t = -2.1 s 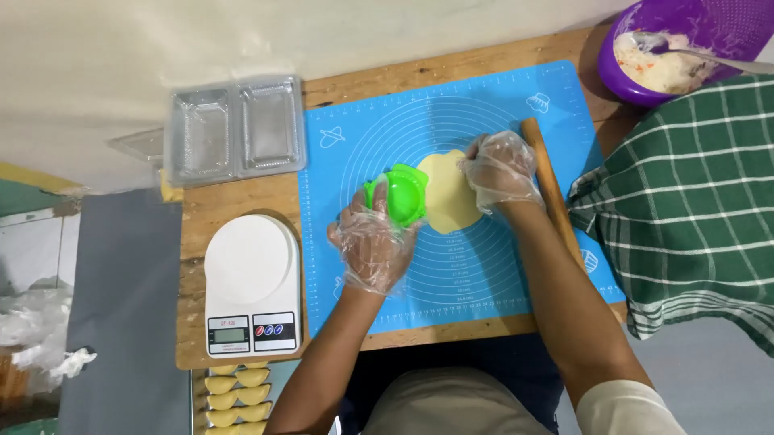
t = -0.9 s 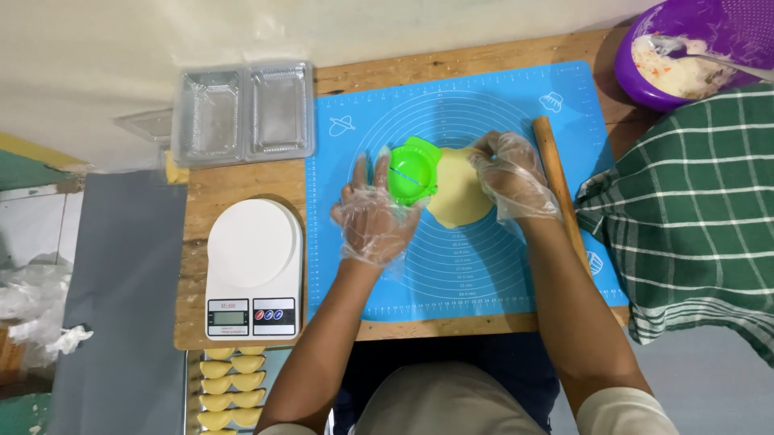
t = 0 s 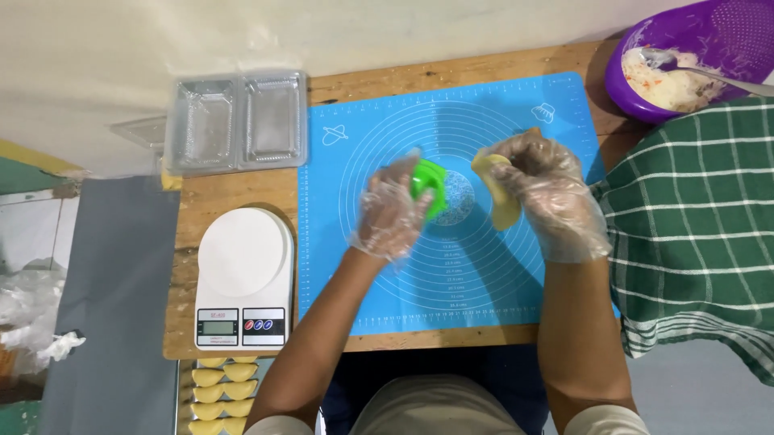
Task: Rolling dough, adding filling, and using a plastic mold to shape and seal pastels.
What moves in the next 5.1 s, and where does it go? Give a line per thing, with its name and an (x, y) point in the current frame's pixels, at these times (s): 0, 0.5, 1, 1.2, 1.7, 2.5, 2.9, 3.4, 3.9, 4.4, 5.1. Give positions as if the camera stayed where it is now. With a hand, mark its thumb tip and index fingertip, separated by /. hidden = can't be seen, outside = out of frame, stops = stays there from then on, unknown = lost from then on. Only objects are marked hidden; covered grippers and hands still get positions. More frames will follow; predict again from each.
green plastic pastel mold: (422, 190) (433, 202) (433, 202) (433, 202) (433, 202) (433, 202) (433, 202) (429, 202) (430, 196) (432, 193) (443, 171)
round yellow dough sheet: (497, 190) (460, 202) (453, 212) (445, 211) (438, 202) (435, 199) (434, 200) (435, 200) (434, 196) (432, 193) (440, 175)
left hand: (431, 187)/(413, 146) (448, 198)/(450, 186) (432, 204)/(426, 194) (427, 192)/(421, 183) (422, 176)/(416, 169) (410, 169)/(410, 164) (424, 164)/(419, 161) (420, 173)/(416, 173) (403, 170)/(406, 169) (405, 176)/(404, 178) (407, 156)/(397, 140)
right hand: (492, 162)/(496, 152) (456, 189)/(462, 178) (458, 184)/(459, 170) (453, 181)/(454, 168) (444, 161)/(446, 155) (444, 159)/(442, 150) (437, 163)/(434, 155) (442, 159)/(439, 152) (453, 200)/(464, 181) (447, 189)/(465, 174) (458, 174)/(465, 162)

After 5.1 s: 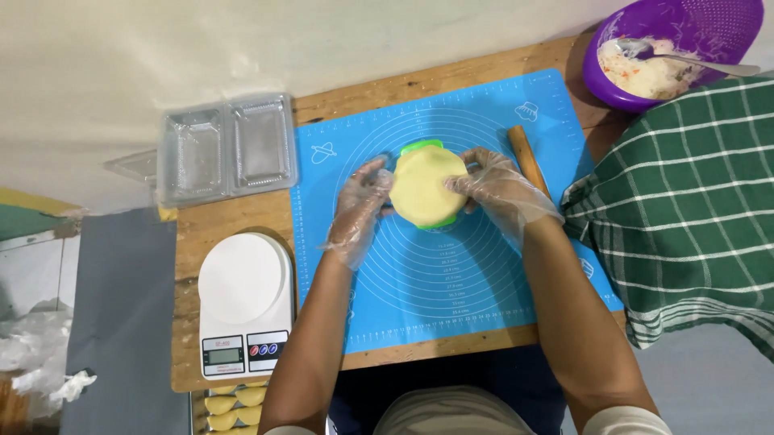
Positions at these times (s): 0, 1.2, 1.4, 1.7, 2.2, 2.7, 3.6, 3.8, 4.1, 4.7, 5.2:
green plastic pastel mold: (428, 185) (378, 166) (374, 165) (378, 166) (388, 171) (395, 174) (400, 178) (402, 179) (402, 179) (407, 194) (385, 175)
round yellow dough sheet: (428, 186) (383, 166) (378, 165) (382, 166) (394, 171) (402, 178) (405, 182) (407, 184) (409, 184) (416, 199) (385, 174)
left hand: (393, 172)/(383, 156) (366, 163)/(375, 156) (363, 161)/(372, 155) (367, 166)/(375, 160) (379, 170)/(383, 159) (387, 170)/(397, 156) (391, 170)/(397, 164) (393, 169)/(398, 163) (390, 167)/(399, 157) (406, 192)/(400, 156) (370, 175)/(368, 160)
right hand: (446, 184)/(452, 171) (385, 208)/(378, 180) (382, 216)/(377, 186) (383, 219)/(373, 182) (387, 214)/(381, 170) (415, 164)/(429, 149) (432, 157)/(438, 154) (429, 156)/(437, 140) (421, 154)/(426, 144) (418, 181)/(421, 160) (387, 207)/(385, 185)

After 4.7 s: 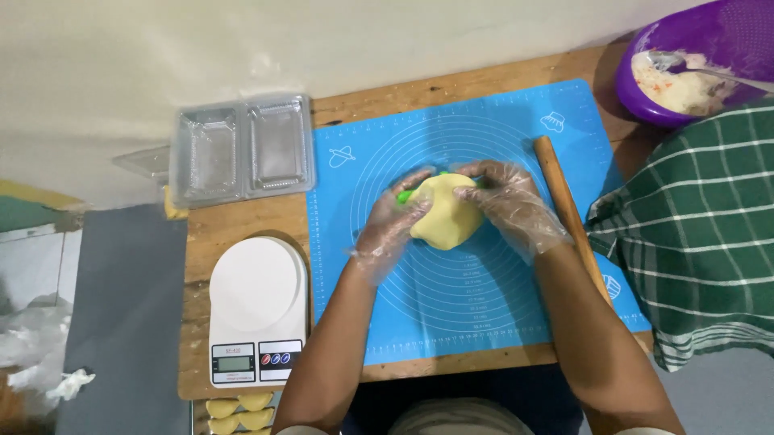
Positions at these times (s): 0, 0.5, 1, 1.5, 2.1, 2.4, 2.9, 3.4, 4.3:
green plastic pastel mold: (438, 205) (414, 184) (409, 188) (405, 181) (412, 177) (413, 179) (408, 178) (416, 180) (418, 177)
round yellow dough sheet: (445, 210) (413, 183) (410, 187) (407, 178) (415, 176) (416, 178) (410, 178) (418, 179) (418, 174)
left hand: (438, 204)/(429, 165) (397, 184)/(393, 167) (387, 171)/(394, 173) (386, 176)/(394, 172) (407, 176)/(403, 171) (397, 183)/(398, 185) (397, 180)/(396, 173) (402, 175)/(408, 170) (402, 180)/(406, 178)
right hand: (447, 192)/(451, 171) (416, 219)/(415, 196) (408, 231)/(409, 204) (408, 225)/(405, 201) (414, 217)/(408, 201) (407, 227)/(404, 203) (425, 208)/(409, 201) (411, 218)/(413, 200) (400, 231)/(409, 186)

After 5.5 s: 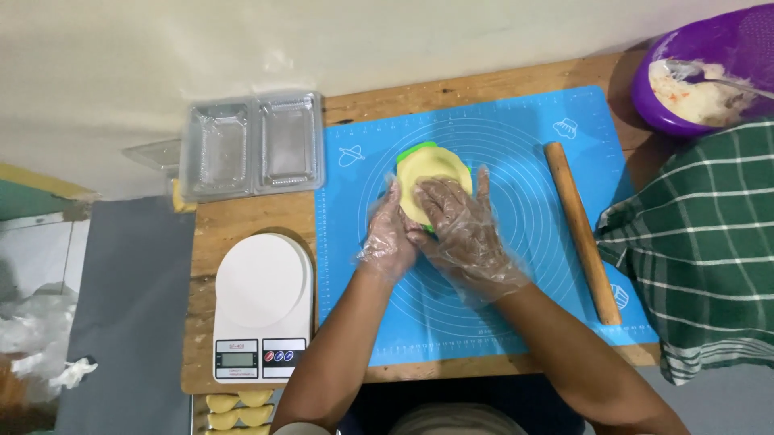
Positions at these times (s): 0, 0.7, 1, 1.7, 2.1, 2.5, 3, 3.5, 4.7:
left hand: (403, 172)/(417, 176) (411, 172)/(418, 171) (414, 178)/(419, 176) (404, 181)/(414, 176) (390, 163)/(404, 170) (388, 173)/(403, 168) (385, 166)/(405, 170) (396, 176)/(413, 176) (404, 172)/(416, 171)
right hand: (408, 237)/(417, 191) (422, 233)/(416, 189) (418, 226)/(412, 190) (411, 224)/(419, 201) (420, 219)/(429, 203) (427, 216)/(427, 208) (415, 229)/(419, 203) (414, 233)/(417, 204) (416, 216)/(420, 204)

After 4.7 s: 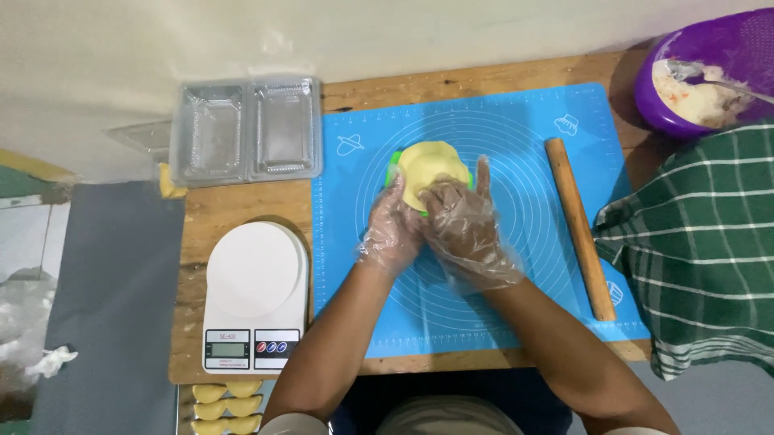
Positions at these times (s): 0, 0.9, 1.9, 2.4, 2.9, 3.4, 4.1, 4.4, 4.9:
left hand: (409, 161)/(420, 161) (412, 173)/(409, 172) (406, 155)/(423, 157) (407, 163)/(413, 161) (408, 165)/(425, 169) (406, 161)/(428, 166) (410, 166)/(425, 171) (412, 162)/(427, 152) (407, 159)/(422, 162)
right hand: (417, 207)/(422, 195) (416, 206)/(423, 192) (417, 229)/(419, 197) (410, 228)/(419, 190) (404, 220)/(420, 190) (418, 207)/(420, 188) (411, 220)/(425, 190) (406, 222)/(429, 183) (412, 226)/(416, 184)

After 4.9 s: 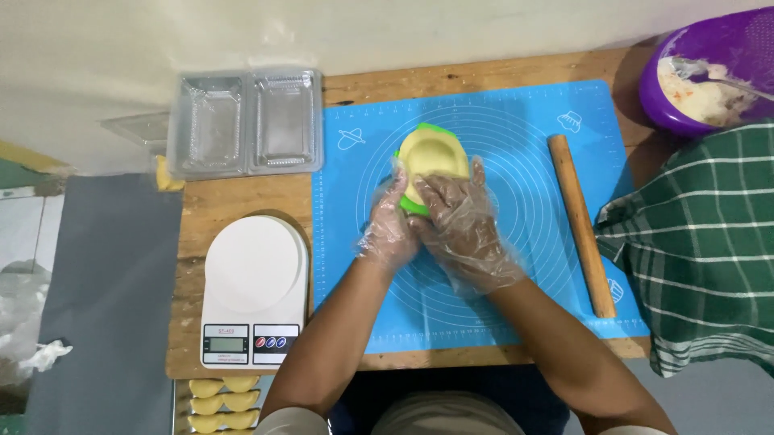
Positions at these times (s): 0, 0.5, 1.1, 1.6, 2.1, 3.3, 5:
green plastic pastel mold: (431, 170) (429, 171) (420, 168) (424, 176) (429, 169) (425, 171) (393, 135)
round yellow dough sheet: (433, 167) (430, 168) (423, 168) (427, 176) (431, 169) (426, 170) (391, 132)
metal spoon: (730, 81) (730, 81) (730, 81) (730, 81) (730, 81) (750, 74) (768, 59)
left hand: (409, 154)/(423, 157) (406, 160)/(425, 164) (399, 169)/(399, 168) (418, 168)/(412, 155) (416, 169)/(419, 166) (401, 165)/(408, 144) (374, 125)/(369, 96)
right hand: (413, 222)/(418, 180) (418, 219)/(417, 185) (424, 213)/(417, 192) (408, 224)/(418, 175) (407, 234)/(411, 189) (729, 89)/(749, 63) (700, 45)/(730, 50)

